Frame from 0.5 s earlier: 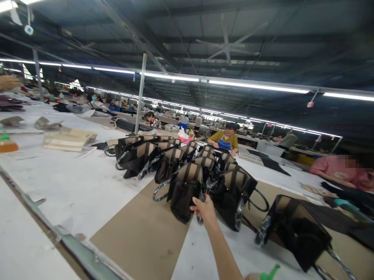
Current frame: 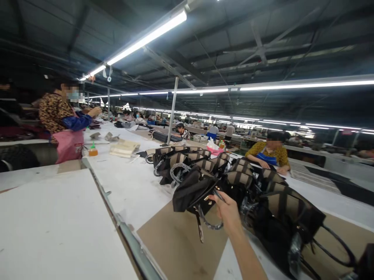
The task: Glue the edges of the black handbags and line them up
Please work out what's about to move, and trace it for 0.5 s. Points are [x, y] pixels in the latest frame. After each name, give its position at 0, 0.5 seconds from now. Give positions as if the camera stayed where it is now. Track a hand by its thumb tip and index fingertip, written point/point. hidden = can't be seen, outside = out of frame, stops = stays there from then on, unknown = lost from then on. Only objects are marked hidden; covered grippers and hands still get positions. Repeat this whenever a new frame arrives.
black handbag with tan lining: [195, 191] [161, 211]
right hand: [213, 191]/[211, 194] [185, 215]/[180, 212]

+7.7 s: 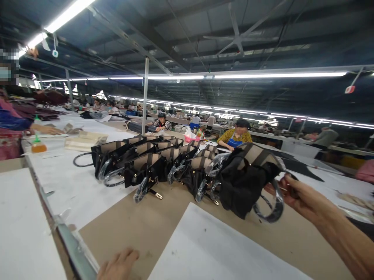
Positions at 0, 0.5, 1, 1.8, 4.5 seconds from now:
black handbag with tan lining: [247, 180] [180, 189] [173, 185] [173, 180] [173, 180]
right hand: [280, 177]/[285, 184] [205, 181]/[207, 190] [189, 194]/[187, 193] outside unknown

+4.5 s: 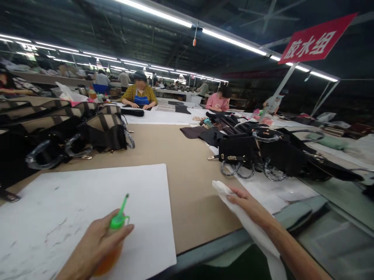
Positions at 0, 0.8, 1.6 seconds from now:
glue bottle with green nozzle: [110, 247] outside outside
white cloth: [254, 227] outside outside
left hand: [131, 221]/[123, 229] outside outside
right hand: [230, 196]/[224, 190] [151, 255]/[145, 223] outside

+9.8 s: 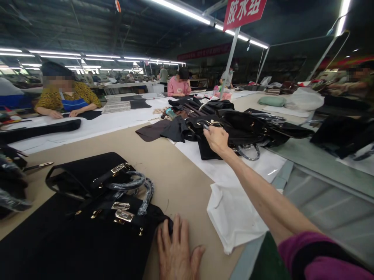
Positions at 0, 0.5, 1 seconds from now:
black handbag with gold clasp: [206, 131] [123, 173] [155, 167]
left hand: [196, 244]/[185, 223] [190, 235]/[183, 219] [191, 245]/[183, 223]
right hand: [202, 134]/[205, 134] [181, 183]/[181, 176] [246, 118]/[245, 121]

